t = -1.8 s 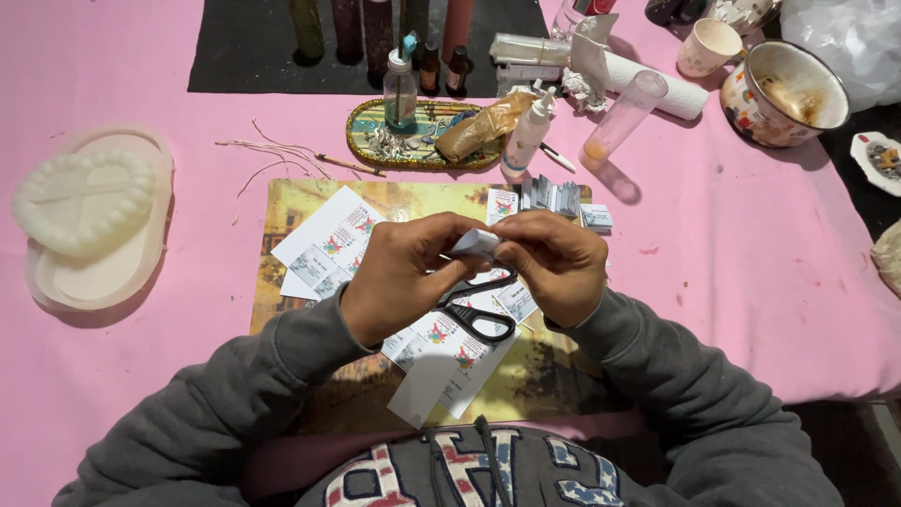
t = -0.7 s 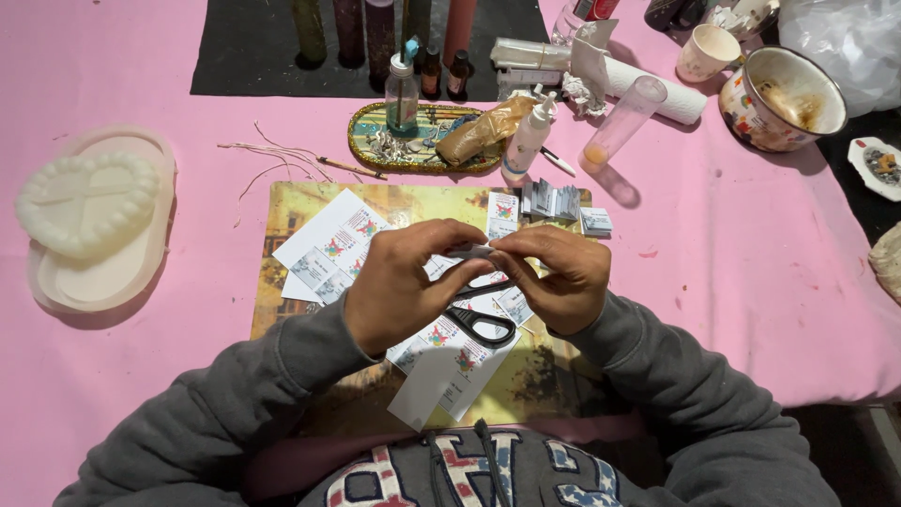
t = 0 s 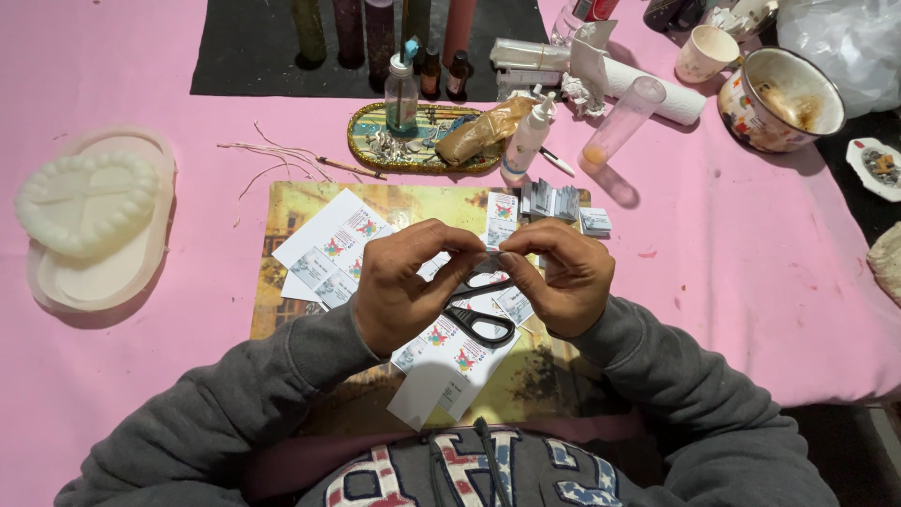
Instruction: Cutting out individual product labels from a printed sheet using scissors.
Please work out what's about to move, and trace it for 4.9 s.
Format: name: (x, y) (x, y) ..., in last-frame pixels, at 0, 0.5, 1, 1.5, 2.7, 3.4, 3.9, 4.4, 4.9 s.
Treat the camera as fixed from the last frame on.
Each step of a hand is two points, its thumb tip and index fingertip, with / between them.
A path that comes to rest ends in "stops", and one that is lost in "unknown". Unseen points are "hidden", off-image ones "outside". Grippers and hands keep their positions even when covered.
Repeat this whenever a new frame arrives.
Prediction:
small folded paper label: (486, 259) (484, 264) (481, 270) (486, 257) (474, 247) (462, 224) (456, 212) stops
printed label strip with colorful logo: (501, 217) (501, 217) (501, 217) (501, 217) (501, 217) (499, 216) (498, 216) (502, 210) (477, 228)
left hand: (473, 262)/(477, 247) (480, 261)/(484, 251) (468, 258)/(470, 250) (477, 252)/(478, 249) (460, 237)/(460, 234) (431, 202)/(430, 204) (444, 217)/(440, 218) (447, 220)/(443, 222) (476, 252)/(477, 229)
right hand: (507, 260)/(508, 244) (502, 262)/(506, 247) (508, 266)/(505, 257) (512, 243)/(509, 242) (528, 212)/(520, 207) (472, 205)/(474, 209) (502, 259)/(485, 215) (501, 243)/(498, 228) (516, 209)/(509, 182)

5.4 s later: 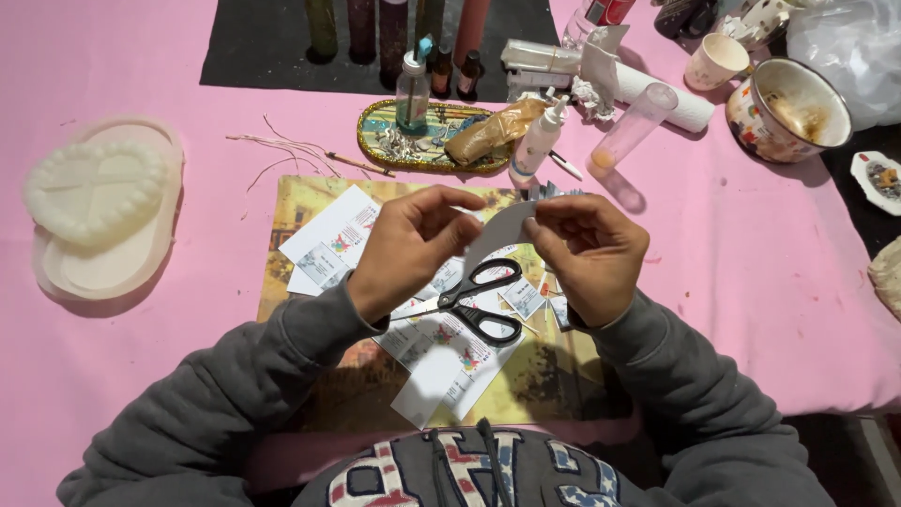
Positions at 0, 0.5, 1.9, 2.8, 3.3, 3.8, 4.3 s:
black-handled scissors: (452, 299) (452, 299) (451, 301) (553, 159) (583, 185) (504, 268) (507, 261)
printed label strip with colorful logo: (498, 234) (492, 236) (479, 249) (463, 222) (493, 245) (432, 206) (444, 216)
left hand: (475, 225)/(479, 207) (461, 251)/(478, 231) (475, 254)/(456, 235) (464, 233)/(457, 215) (489, 255)/(483, 241) (441, 206)/(442, 198) (453, 218)/(451, 215)
right hand: (535, 229)/(545, 207) (542, 239)/(548, 210) (491, 304)/(463, 273) (531, 234)/(528, 205) (535, 247)/(552, 223) (530, 337)/(484, 310) (526, 331)/(493, 313)

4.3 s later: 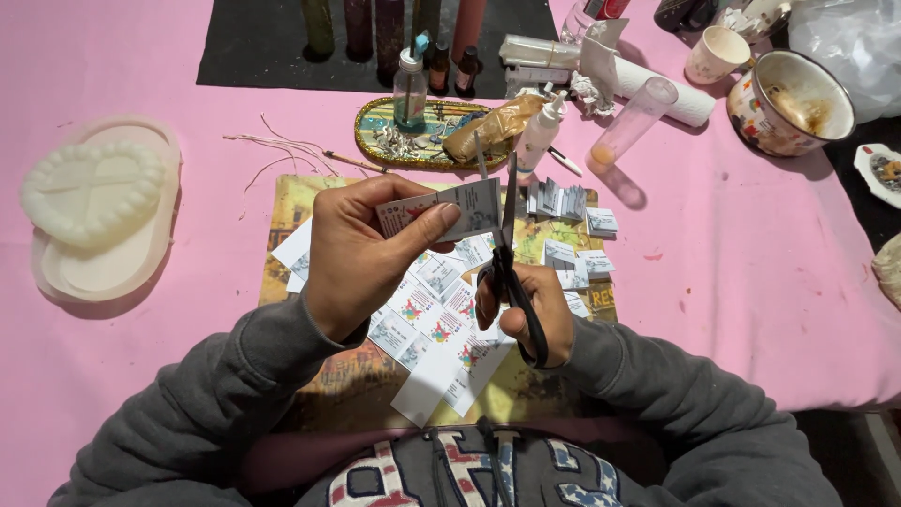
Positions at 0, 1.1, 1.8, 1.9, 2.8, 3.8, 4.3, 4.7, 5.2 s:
black-handled scissors: (504, 258) (503, 259) (501, 257) (501, 257) (502, 256) (555, 236) (573, 219) (492, 270) (494, 268)
printed label strip with colorful logo: (439, 213) (440, 214) (436, 211) (436, 211) (434, 211) (458, 216) (474, 222) (446, 175) (459, 189)
left hand: (448, 215)/(446, 211) (450, 218)/(448, 215) (444, 213)/(442, 209) (443, 213)/(441, 209) (443, 212)/(444, 211) (449, 219)/(441, 200) (469, 248)/(479, 222) (456, 222)/(450, 170) (471, 236)/(464, 187)
right hand: (522, 327)/(491, 310) (521, 326)/(490, 309) (509, 325)/(496, 315) (509, 323)/(496, 316) (490, 313)/(494, 319) (518, 288)/(503, 281) (548, 265)/(521, 259) (509, 333)/(471, 313) (508, 332)/(481, 318)

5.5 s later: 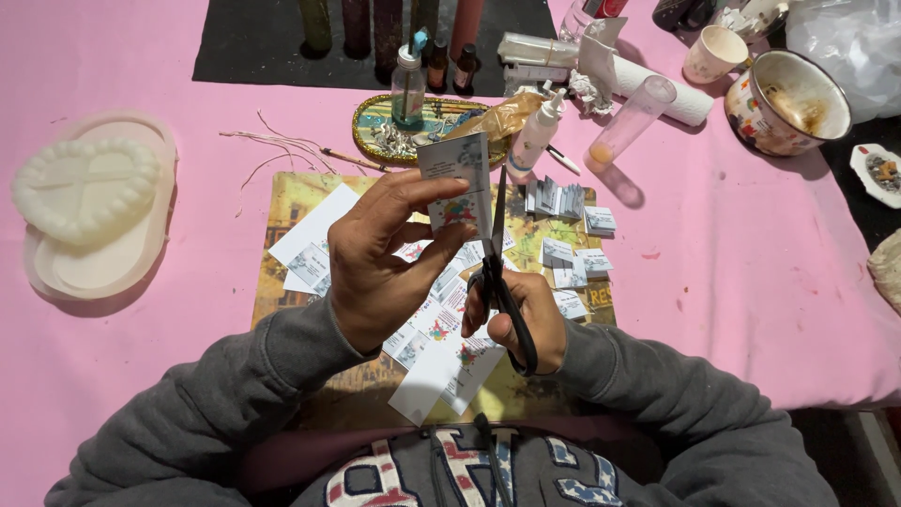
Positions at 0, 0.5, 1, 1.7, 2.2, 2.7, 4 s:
printed label strip with colorful logo: (456, 187) (457, 188) (457, 188) (448, 182) (449, 183) (454, 185) (468, 205)
left hand: (469, 235)/(463, 184) (470, 236)/(464, 185) (469, 234)/(466, 184) (463, 230)/(456, 177) (464, 231)/(457, 178) (467, 235)/(459, 181) (476, 254)/(473, 199)
right hand: (509, 331)/(477, 313) (506, 329)/(478, 315) (506, 327)/(465, 297) (491, 324)/(487, 324) (477, 318)/(485, 326) (472, 311)/(483, 318) (471, 296)/(480, 316)

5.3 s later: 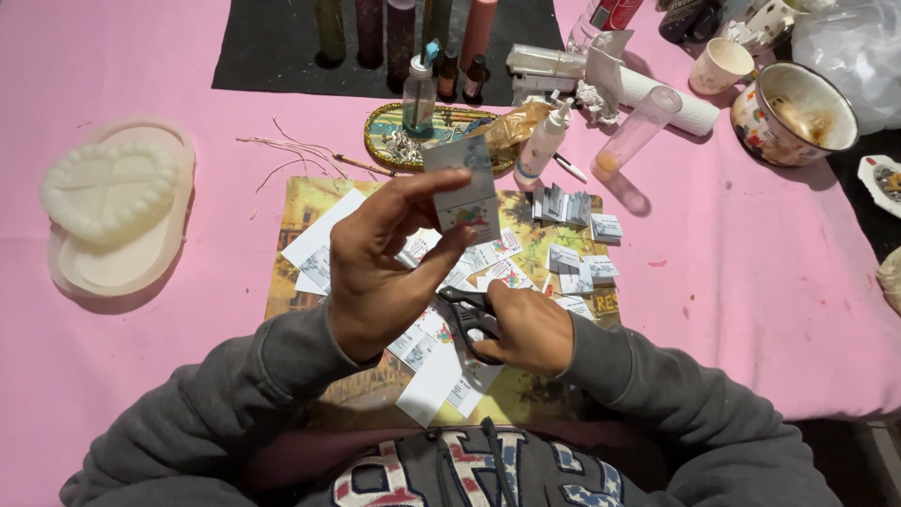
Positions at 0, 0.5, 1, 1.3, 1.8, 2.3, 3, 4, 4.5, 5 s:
printed label strip with colorful logo: (462, 190) (494, 223) (499, 253) (503, 244) (508, 253) stops
left hand: (473, 240)/(467, 178) (494, 261)/(492, 208) (500, 278)/(506, 233) (498, 271)/(504, 219) (502, 275)/(511, 244) (500, 275)/(504, 264) (501, 274)/(505, 263) (501, 273)/(505, 260) (496, 267)/(502, 255) (490, 254)/(496, 260)
right hand: (477, 346)/(495, 312) (509, 276)/(545, 230) (504, 285)/(509, 232) (517, 264)/(515, 231) (524, 258)/(519, 236) (531, 258)/(528, 242) (538, 255)/(532, 248) (535, 256)/(532, 249) (533, 253)/(532, 250) (567, 248)/(547, 231)

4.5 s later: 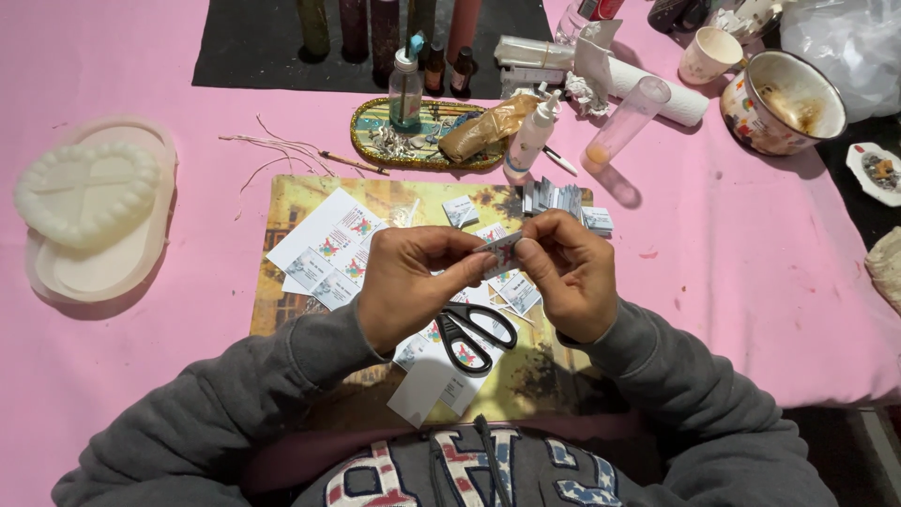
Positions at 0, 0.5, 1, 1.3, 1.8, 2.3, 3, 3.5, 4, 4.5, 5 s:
printed label strip with colorful logo: (500, 255) (501, 253) (494, 266) (488, 266) (488, 269) (493, 261) (450, 205) (468, 225) (467, 226) (475, 237) (470, 230)
folded gray-white paper label: (554, 255) (554, 255) (554, 255) (554, 255) (554, 255) (554, 255) (554, 255) (560, 254) (543, 247) (521, 257) (540, 220)
left hand: (486, 263)/(491, 250) (479, 250)/(486, 256) (475, 233)/(494, 247) (483, 249)/(485, 251) (478, 256)/(473, 255) (485, 251)/(483, 246) (435, 194)/(434, 186) (454, 211)/(449, 209) (456, 211)/(453, 211) (466, 221)/(460, 222) (460, 215)/(454, 218)
right hand: (523, 248)/(521, 245) (555, 242)/(535, 225) (517, 244)/(518, 258) (515, 242)/(506, 252) (501, 258)/(502, 257) (508, 252)/(506, 248) (553, 259)/(559, 227) (561, 288)/(559, 234) (559, 245)/(546, 230) (534, 270)/(535, 267) (557, 220)/(559, 215)

